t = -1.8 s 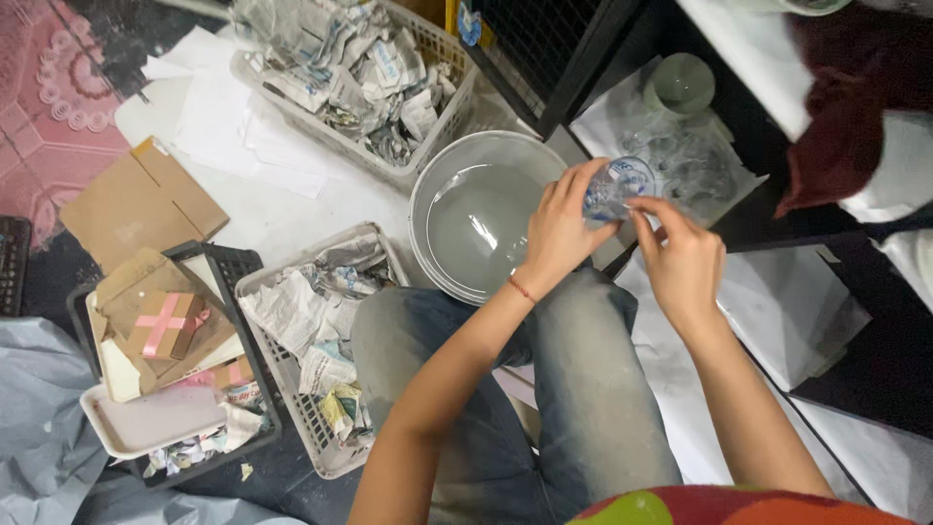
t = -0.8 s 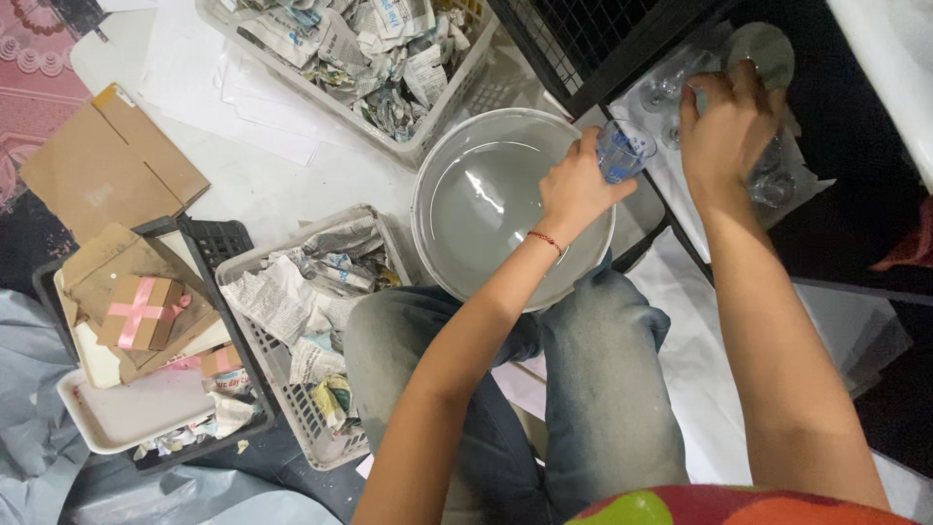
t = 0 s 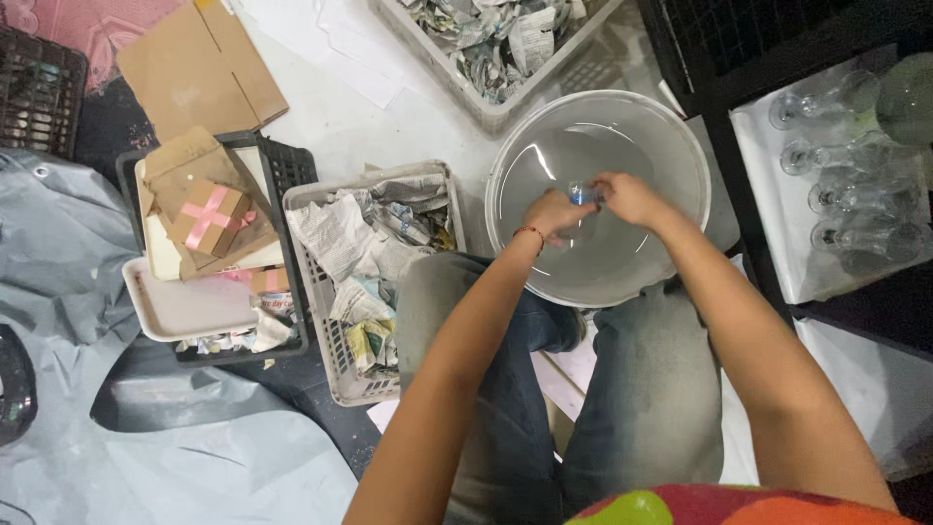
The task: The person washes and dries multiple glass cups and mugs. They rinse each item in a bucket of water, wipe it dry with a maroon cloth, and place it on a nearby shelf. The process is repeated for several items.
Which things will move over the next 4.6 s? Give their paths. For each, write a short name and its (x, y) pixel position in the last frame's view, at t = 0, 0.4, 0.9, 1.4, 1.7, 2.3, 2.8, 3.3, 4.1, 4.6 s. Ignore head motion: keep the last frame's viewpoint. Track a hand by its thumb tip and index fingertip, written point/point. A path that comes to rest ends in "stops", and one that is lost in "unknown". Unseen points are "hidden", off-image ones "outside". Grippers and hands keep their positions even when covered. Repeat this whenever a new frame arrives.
clear drinking glass with blue print: (585, 195) (576, 205) (576, 201) (573, 196) (567, 194) (563, 196) (563, 191) (569, 196) (575, 187) (581, 187)
left hand: (597, 210)/(575, 217) (576, 220)/(544, 193) (580, 217)/(563, 213) (572, 213)/(572, 219) (566, 218)/(559, 203) (553, 168)/(559, 182) (545, 168)/(544, 183) (561, 168)/(558, 179) (572, 162)/(580, 164) (582, 165)/(586, 170)
right hand: (600, 188)/(592, 184) (588, 192)/(578, 189) (585, 215)/(579, 226) (586, 201)/(586, 204) (591, 202)/(583, 183) (573, 191)/(576, 176) (566, 238)/(559, 212) (569, 203)/(554, 184) (581, 223)/(579, 201) (576, 199)/(564, 189)

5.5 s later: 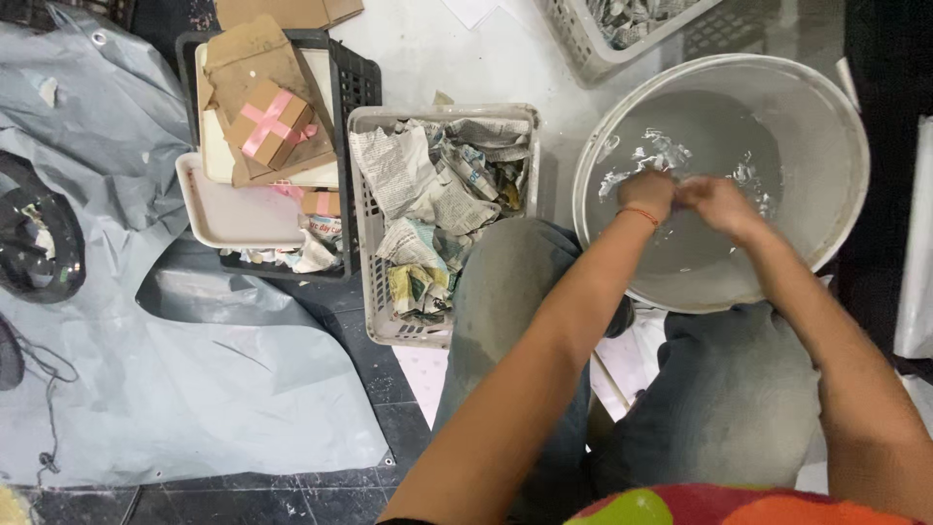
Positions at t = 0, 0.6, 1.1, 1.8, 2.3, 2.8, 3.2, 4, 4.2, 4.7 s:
clear drinking glass with blue print: (676, 195) (712, 166) (735, 208) outside outside (673, 234) (677, 229) (660, 232) (671, 255) (662, 225)
maroon cloth: hidden hidden outside outside outside (730, 305) (699, 245) (680, 257) (686, 288) (690, 290)
left hand: (670, 199)/(658, 176) (724, 190)/(694, 136) (753, 215)/(721, 168) outside outside (660, 181)/(708, 192) (663, 189)/(662, 198) (643, 185)/(647, 189) (661, 221)/(659, 213) (636, 177)/(652, 185)
right hand: (682, 195)/(678, 191) (747, 157)/(722, 167) (762, 310)/(776, 284) outside outside (692, 367)/(741, 312) (640, 284)/(669, 262) (637, 290)/(649, 255) (655, 304)/(664, 252) (646, 328)/(680, 293)

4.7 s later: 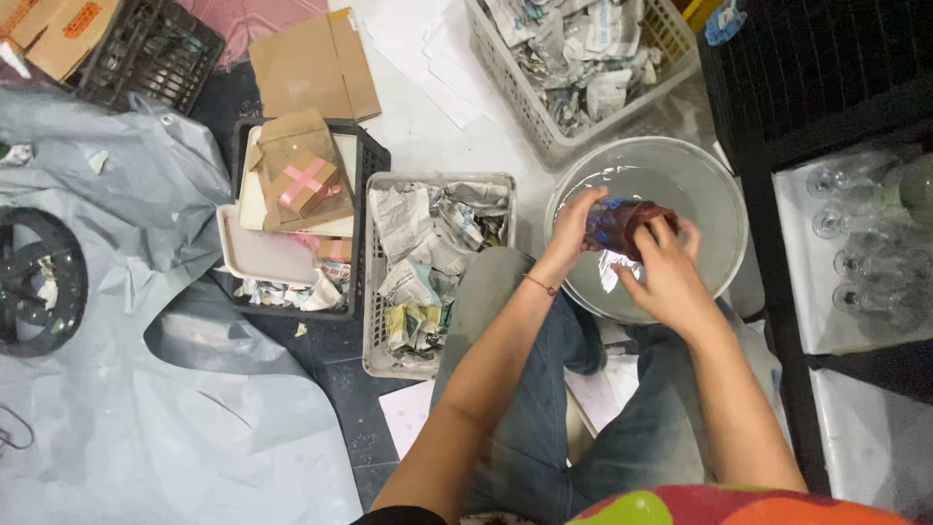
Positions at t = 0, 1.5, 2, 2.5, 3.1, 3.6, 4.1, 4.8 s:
clear drinking glass with blue print: (618, 226) (618, 220) (589, 252) (599, 239) (633, 234) (648, 204) (689, 185) (631, 191)
maroon cloth: (636, 227) (725, 222) (631, 208) (650, 215) (672, 224) (707, 206) (741, 209) (650, 210)
left hand: (596, 190)/(608, 198) (602, 180)/(632, 194) (594, 206)/(631, 225) (599, 192)/(658, 169) (622, 198)/(639, 158) (616, 211)/(653, 213) (659, 217)/(637, 182) (652, 237)/(645, 208)
right hand: (611, 268)/(630, 232) (758, 187)/(763, 177) (662, 197)/(622, 190) (678, 209)/(643, 208) (657, 245)/(654, 187) (669, 212)/(678, 175) (703, 201)/(735, 168) (644, 205)/(662, 162)

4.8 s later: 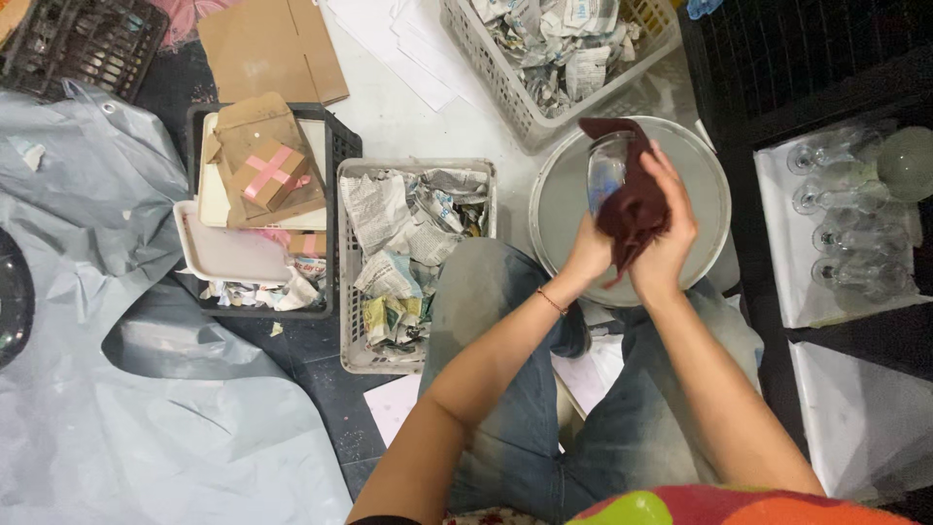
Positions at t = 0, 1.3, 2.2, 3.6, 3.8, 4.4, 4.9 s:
clear drinking glass with blue print: (612, 178) (615, 209) (624, 179) (656, 169) (704, 144) (611, 218) (600, 205)
maroon cloth: (634, 201) (601, 211) (657, 207) (669, 208) (701, 194) (635, 231) (685, 227)
left hand: (634, 223)/(626, 192) (610, 233)/(616, 220) (638, 231)/(622, 178) (608, 213)/(635, 202) (630, 227)/(652, 197) (601, 184)/(613, 187) (562, 167)/(589, 168)
right hand: (627, 196)/(646, 151) (610, 203)/(623, 174) (675, 189)/(666, 169) (658, 224)/(709, 186) (698, 210)/(752, 177) (661, 225)/(647, 188) (707, 244)/(757, 227)

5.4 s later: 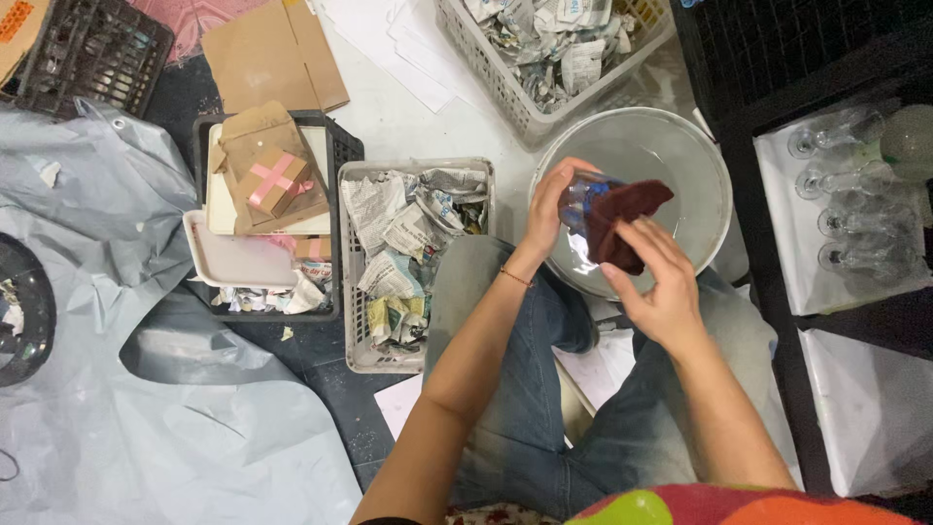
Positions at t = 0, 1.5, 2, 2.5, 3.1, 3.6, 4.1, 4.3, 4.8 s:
clear drinking glass with blue print: (590, 206) (683, 270) (879, 412) outside outside outside outside outside outside
maroon cloth: (624, 222) (744, 282) (927, 440) outside outside outside outside outside outside
left hand: (570, 170)/(597, 178) (688, 251)/(667, 213) (853, 418)/(909, 366) outside outside outside outside outside outside
right hand: (606, 266)/(622, 228) (719, 280)/(755, 259) (872, 424)/outside outside outside outside outside outside outside

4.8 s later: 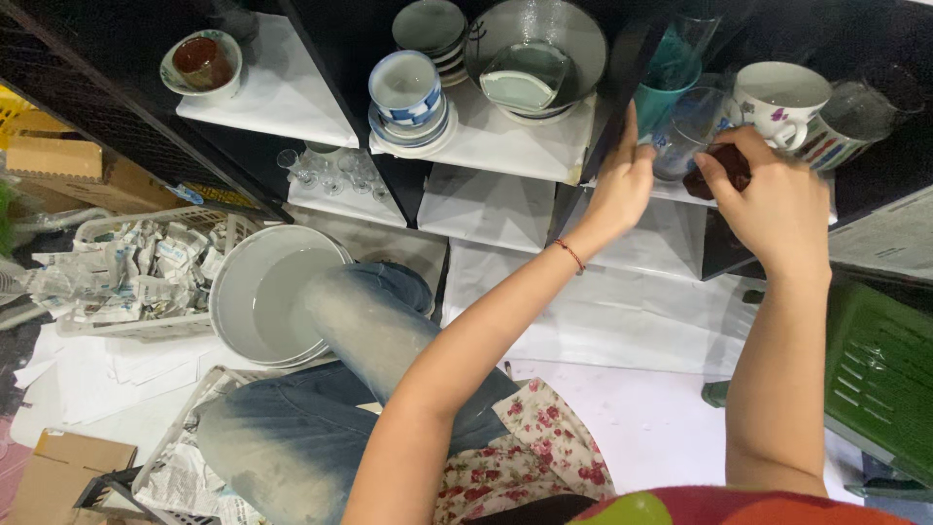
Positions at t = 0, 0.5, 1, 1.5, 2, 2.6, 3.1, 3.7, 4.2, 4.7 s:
clear drinking glass with blue print: (690, 136) (685, 136) (704, 140) (699, 235) (610, 237) hidden hidden hidden hidden hidden
maroon cloth: (720, 171) (721, 176) (738, 179) (716, 277) (619, 262) (638, 213) (637, 220) (652, 226) (648, 300) (423, 280)
left hand: (647, 146)/(626, 98) (660, 188)/(636, 129) (666, 183)/(654, 127) (638, 271)/(658, 217) (604, 261)/(599, 227) (626, 242)/(611, 211) (625, 252)/(618, 212) (632, 249)/(638, 217) (645, 338)/(643, 279) (405, 298)/(411, 260)
right hand: (698, 159)/(722, 156) (701, 171)/(731, 126) (718, 169)/(744, 158) (699, 271)/(715, 268) (606, 257)/(616, 253) (621, 217)/(633, 207) (625, 215)/(632, 199) (632, 222)/(639, 213) (635, 303)/(650, 276) (417, 313)/(418, 263)

